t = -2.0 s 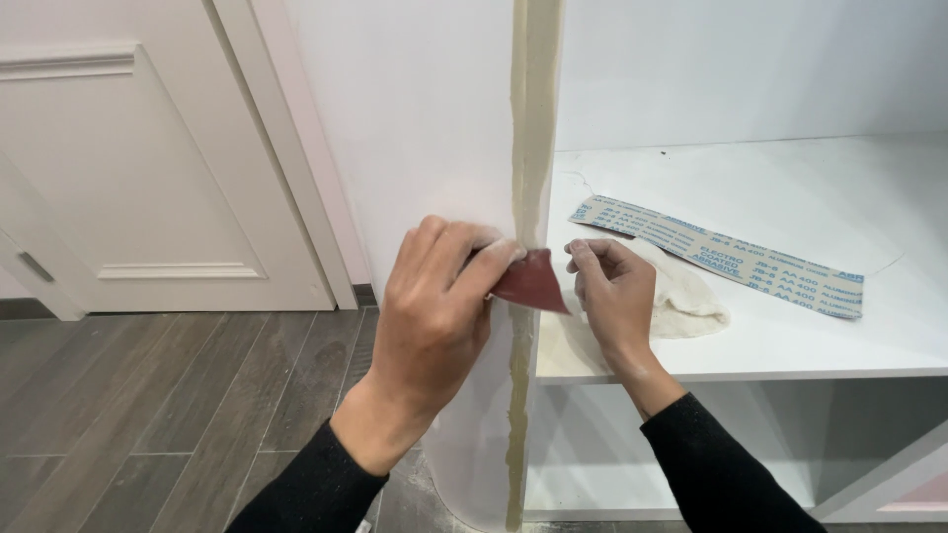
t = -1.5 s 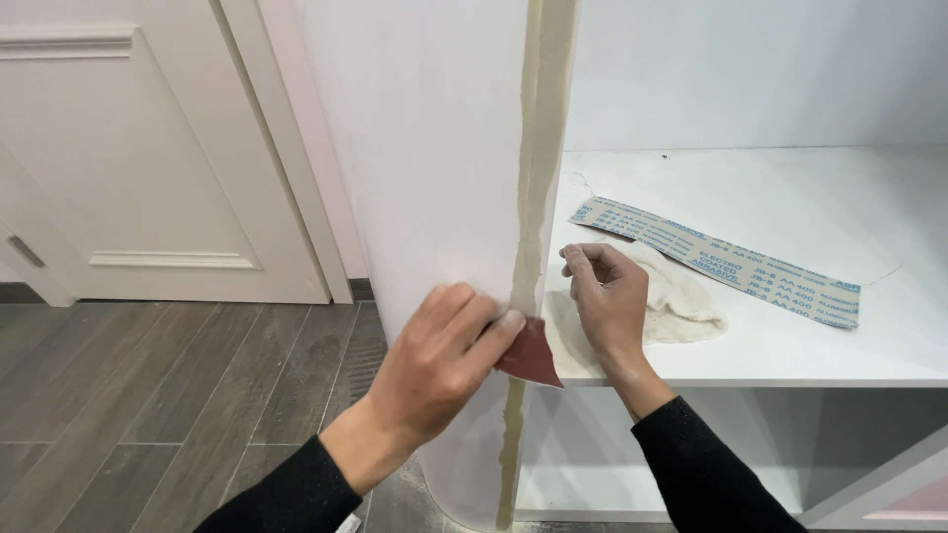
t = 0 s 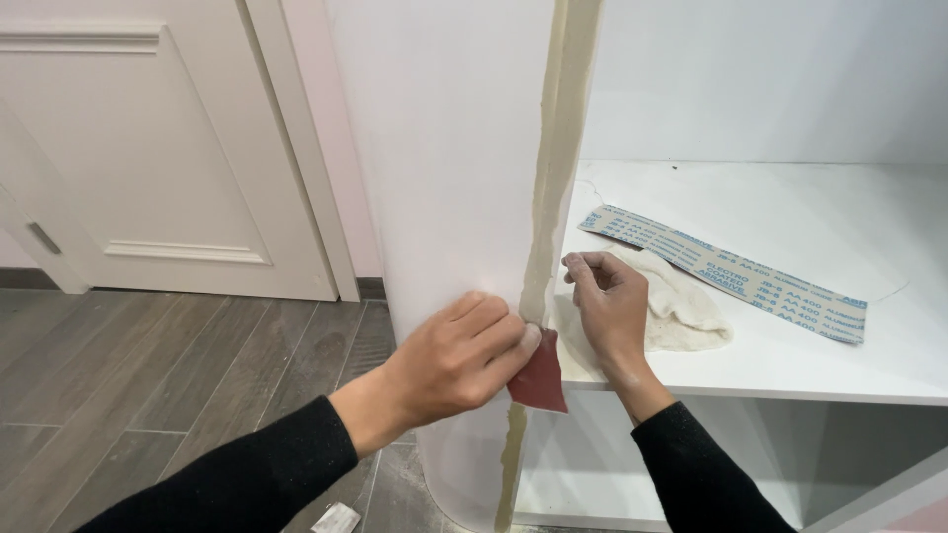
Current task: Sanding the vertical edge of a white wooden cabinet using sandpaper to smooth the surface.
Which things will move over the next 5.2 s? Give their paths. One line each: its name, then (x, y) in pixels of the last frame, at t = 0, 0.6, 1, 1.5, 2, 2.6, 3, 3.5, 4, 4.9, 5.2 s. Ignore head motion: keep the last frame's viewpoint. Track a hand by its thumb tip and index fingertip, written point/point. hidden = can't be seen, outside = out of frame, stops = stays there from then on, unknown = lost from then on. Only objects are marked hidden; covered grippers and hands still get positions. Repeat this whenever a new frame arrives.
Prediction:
small reddish-brown sandpaper piece: (538, 373) (548, 371) (551, 380) (578, 292) (539, 404) (556, 356) (542, 381) (549, 236) (549, 362) (527, 248) (548, 274)
left hand: (538, 320)/(530, 332) (545, 315)/(541, 326) (548, 334)/(544, 344) (564, 277)/(558, 290) (556, 354)/(545, 366) (551, 295)/(546, 306) (550, 323)/(551, 332) (542, 230)/(541, 236) (551, 311)/(543, 306) (517, 223)/(532, 207) (545, 258)/(542, 235)
right hand: (574, 261)/(566, 262) (573, 262)/(563, 263) (569, 263)/(561, 263) (572, 265)/(563, 272) (569, 263)/(560, 265) (566, 270)/(561, 278) (570, 265)/(562, 267) (564, 268)/(554, 272) (561, 265)/(553, 276) (551, 266)/(545, 278) (558, 263)/(551, 272)

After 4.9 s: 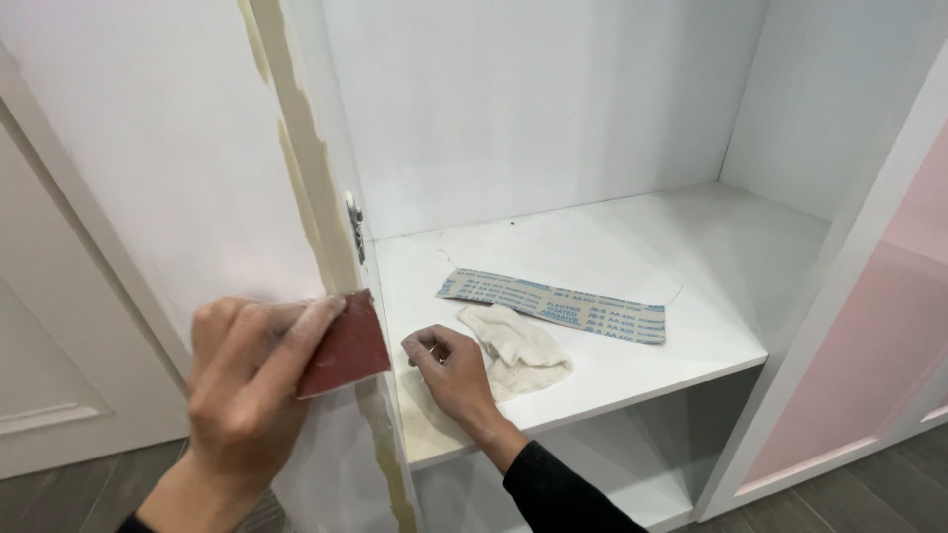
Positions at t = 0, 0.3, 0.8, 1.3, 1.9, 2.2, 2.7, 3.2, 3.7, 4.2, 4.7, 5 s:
small reddish-brown sandpaper piece: (345, 346) (375, 363) (396, 399) (373, 359) (363, 322) (338, 317) (391, 458) (388, 357) (401, 407) (394, 362) (391, 330) (371, 308)
left hand: (332, 325)/(341, 309) (371, 348)/(359, 330) (373, 358)/(383, 353) (356, 341)/(363, 337) (346, 315)/(356, 314) (330, 329)/(347, 321) (386, 404)/(392, 405) (374, 351)/(384, 339) (378, 367)/(388, 358) (364, 335)/(373, 327) (359, 308)/(375, 298) (353, 298)/(365, 293)

